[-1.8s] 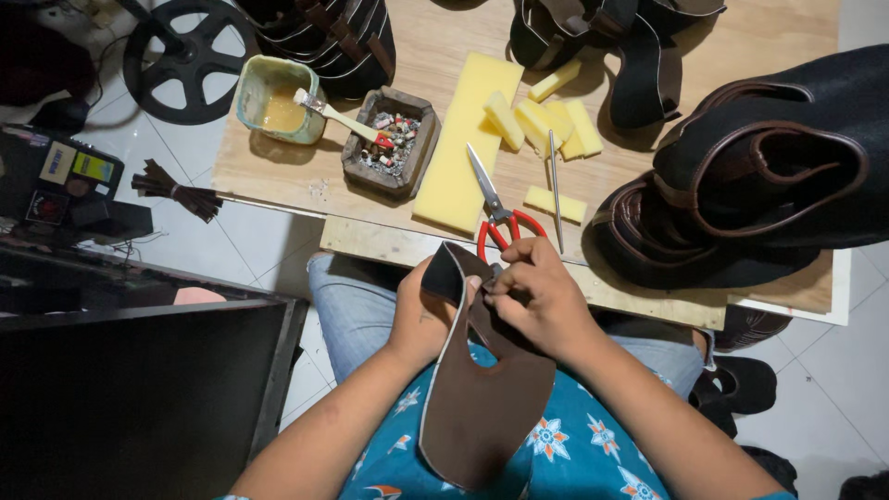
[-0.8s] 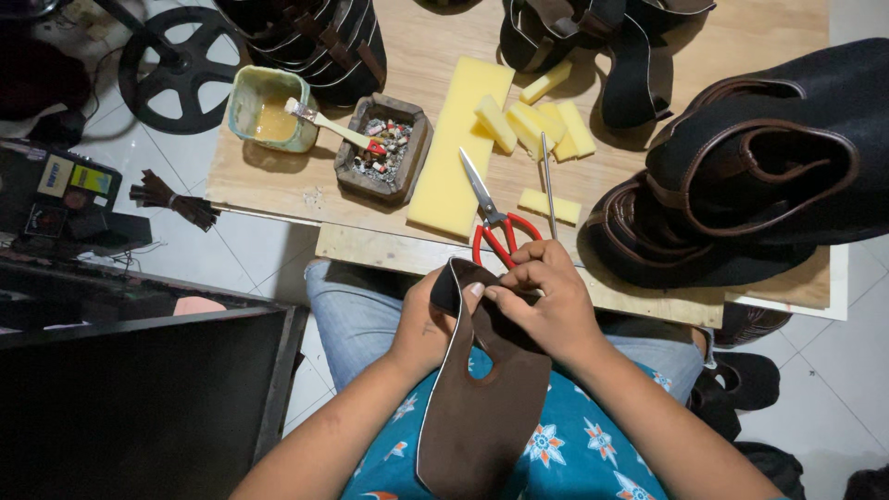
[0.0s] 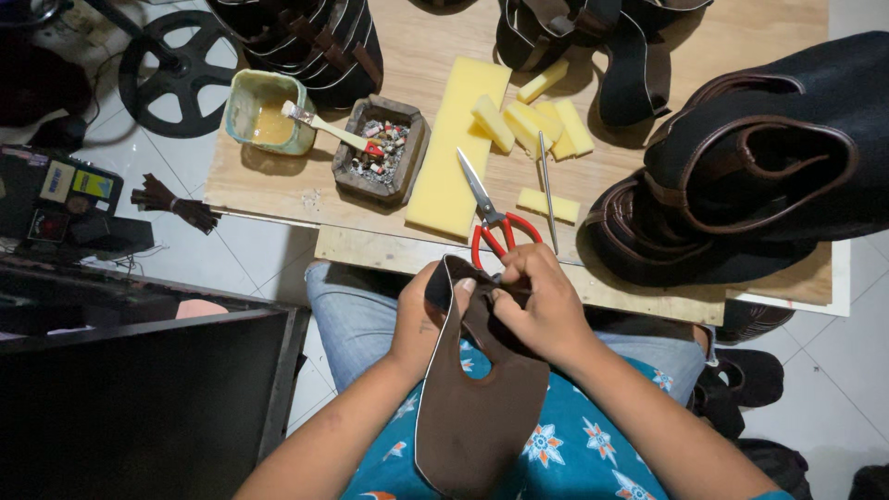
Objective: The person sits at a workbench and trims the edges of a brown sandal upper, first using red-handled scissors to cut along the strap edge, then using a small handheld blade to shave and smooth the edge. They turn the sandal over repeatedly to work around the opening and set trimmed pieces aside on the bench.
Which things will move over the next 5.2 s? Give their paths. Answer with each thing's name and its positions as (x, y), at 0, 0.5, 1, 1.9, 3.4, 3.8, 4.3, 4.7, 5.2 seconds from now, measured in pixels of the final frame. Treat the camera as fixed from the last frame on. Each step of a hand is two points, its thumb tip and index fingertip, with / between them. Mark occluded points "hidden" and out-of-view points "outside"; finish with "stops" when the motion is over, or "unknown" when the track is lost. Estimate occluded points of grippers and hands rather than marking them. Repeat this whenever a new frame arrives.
black shoe upper with brown lining: (481, 389) (511, 358) (533, 367) (483, 394) (546, 230) (446, 252) (335, 295) (319, 269) (327, 248)
left hand: (470, 283)/(470, 283) (508, 294)/(504, 272) (521, 295)/(512, 276) (470, 314)/(457, 294) (535, 260)/(538, 224) (345, 264)/(344, 242) (254, 275)/(238, 265) (304, 270)/(305, 278) (281, 286)/(284, 272)
right hand: (496, 294)/(512, 278) (538, 270)/(528, 275) (554, 274)/(553, 273) (482, 328)/(489, 319) (566, 200)/(560, 192) (424, 248)/(405, 244) (314, 289)/(311, 291) (319, 314)/(329, 296) (338, 306)/(352, 280)

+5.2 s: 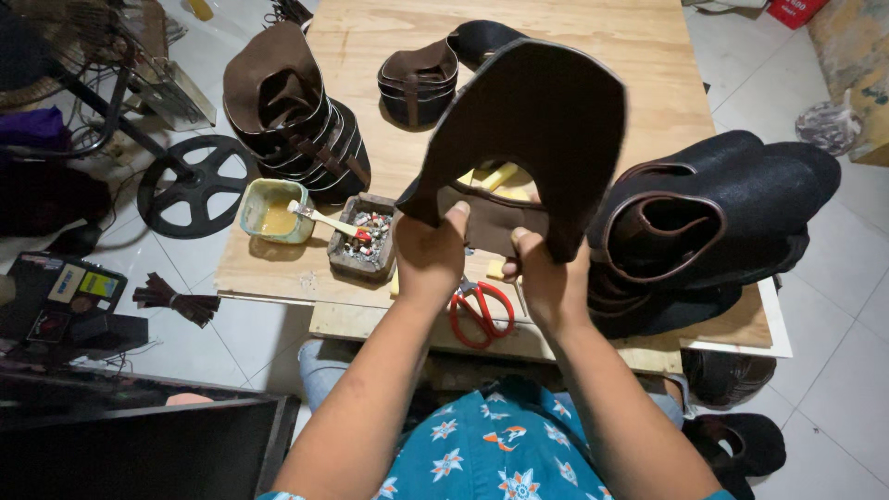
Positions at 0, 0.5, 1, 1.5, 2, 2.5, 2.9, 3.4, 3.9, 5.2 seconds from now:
black shoe upper with brown lining: (517, 146) (510, 196) (485, 234) (508, 250) (539, 295) (422, 242) (439, 344) (425, 382) (425, 354) (408, 363)
left hand: (461, 202)/(456, 193) (452, 240)/(446, 258) (440, 265)/(440, 256) (442, 291)/(435, 290) (460, 309)/(444, 307) (426, 312)/(433, 308) (427, 352)/(438, 339) (415, 367)/(436, 363) (421, 406)/(427, 382) (384, 407)/(388, 397)
right hand: (522, 233)/(530, 203) (495, 246)/(500, 225) (495, 264)/(486, 254) (480, 275)/(475, 271) (469, 281)/(464, 278) (465, 329)/(459, 287) (471, 359)/(470, 357) (452, 429)/(455, 413) (452, 386)/(455, 363) (412, 388)/(402, 366)

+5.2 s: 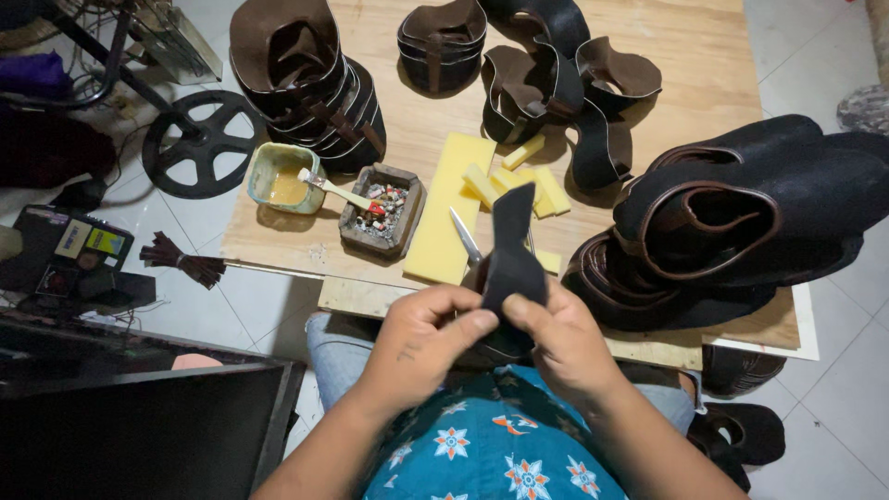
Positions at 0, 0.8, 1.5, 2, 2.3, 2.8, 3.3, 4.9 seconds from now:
black shoe upper with brown lining: (511, 275) (499, 294) (448, 287) (465, 234) (468, 227) (419, 31) outside outside
left hand: (484, 324)/(485, 315) (422, 272)/(460, 271) (460, 331)/(460, 313) (445, 309)/(443, 293) (375, 262)/(373, 258) (371, 246)/(357, 255) (383, 228)/(364, 233) (330, 260)/(311, 270)
right hand: (516, 305)/(499, 280) (486, 402)/(526, 371) (458, 378)/(505, 278) (490, 309)/(477, 287) (434, 320)/(436, 279) (414, 119)/(431, 92) outside unknown

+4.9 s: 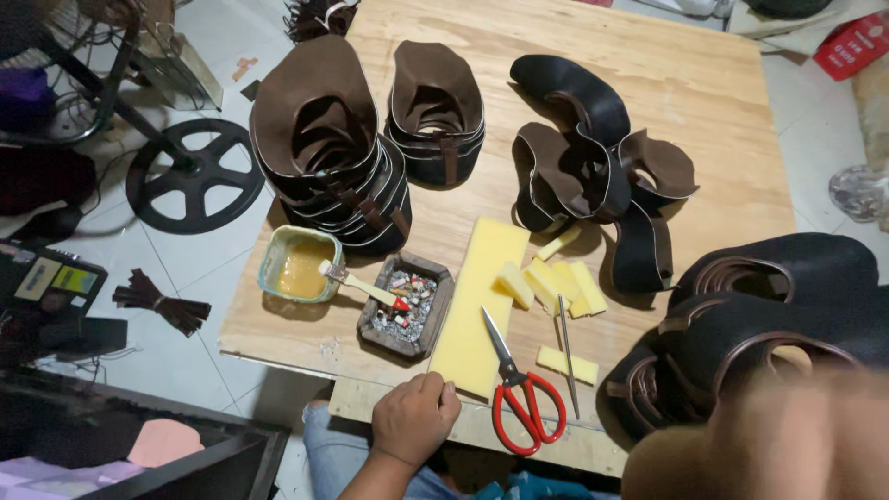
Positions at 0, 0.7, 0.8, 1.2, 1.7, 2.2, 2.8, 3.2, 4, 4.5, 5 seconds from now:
black shoe upper with brown lining: (576, 94) (578, 93) (578, 87) (595, 48) (505, 345) (516, 354) (535, 392) (545, 366) (391, 443) (482, 482) (441, 414)
red-handled scissors: (513, 376) (513, 376) (513, 376) (513, 376) (513, 376) (513, 376) (513, 376) (513, 376) (513, 376) (513, 376) (555, 330)
left hand: (450, 386)/(436, 394) (470, 370)/(455, 377) (471, 372)/(455, 378) (468, 368)/(451, 373) (517, 420)/(467, 360) (515, 422)/(487, 375) (524, 457)/(495, 387) (498, 409)/(491, 376) (507, 388)/(511, 406) (624, 474)/(617, 429) (539, 387)/(550, 367)
right hand: outside (593, 90)/(621, 63) (594, 78)/(606, 62) (634, 147)/(623, 153) (588, 412)/(553, 386) (606, 429)/(569, 399) (579, 432)/(555, 424) (619, 439)/(603, 421) outside/(621, 485) (583, 472)/(578, 440) (577, 399)/(602, 366)

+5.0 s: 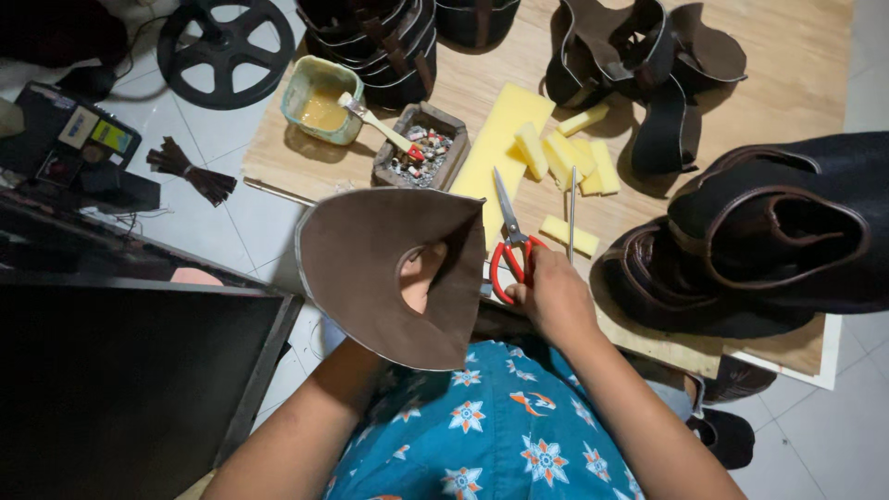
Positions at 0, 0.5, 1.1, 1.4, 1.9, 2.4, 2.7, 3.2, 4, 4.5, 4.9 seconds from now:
black shoe upper with brown lining: (392, 275) (365, 246) (394, 248) (407, 250) (411, 239) (414, 246) (414, 248) (349, 252) (394, 295) (419, 243) (437, 239)
red-handled scissors: (514, 239) (533, 282) (536, 358) (536, 362) (526, 364) (524, 364) (534, 358) (513, 207) (522, 190) stops
left hand: (458, 252)/(471, 240) (410, 232)/(410, 203) (421, 237)/(417, 211) (427, 251)/(427, 227) (425, 251)/(438, 234) (426, 259)/(436, 240) (422, 254)/(426, 236) (419, 233)/(410, 236) (499, 280)/(472, 255) (397, 248)/(406, 254) (478, 251)/(466, 240)
right hand: (512, 287)/(538, 264) (544, 334)/(537, 301) (559, 398)/(546, 374) (559, 411)/(548, 382) (545, 402)/(543, 388) (541, 397)/(545, 386) (555, 383)/(554, 377) (521, 246)/(535, 217) (503, 254)/(489, 263) (544, 233)/(533, 239) (533, 232)/(522, 238)

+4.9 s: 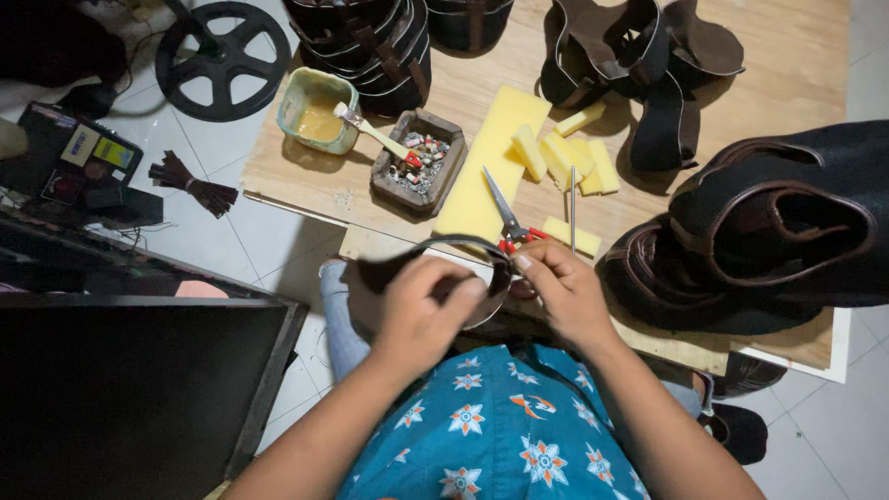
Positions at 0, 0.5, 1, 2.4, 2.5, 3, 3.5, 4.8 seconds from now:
black shoe upper with brown lining: (433, 275) (425, 282) (423, 274) (433, 254) (432, 252) (439, 247) (441, 258) (435, 265)
small yellow foam strip: (528, 151) (528, 151) (528, 151) (516, 223) (515, 217) (517, 220) (516, 239) (503, 239)
left hand: (472, 288)/(460, 277) (490, 262)/(477, 277) (476, 260)/(464, 247) (502, 227)/(492, 227) (502, 221)/(493, 225) (513, 227)/(496, 229) (504, 234)/(498, 230) (499, 252)/(499, 223)
right hand: (525, 263)/(515, 268) (519, 247)/(516, 254) (504, 265)/(511, 240) (523, 238)/(532, 228) (525, 236)/(533, 229) (514, 230)/(526, 227) (520, 245)/(532, 238) (509, 256)/(519, 238)

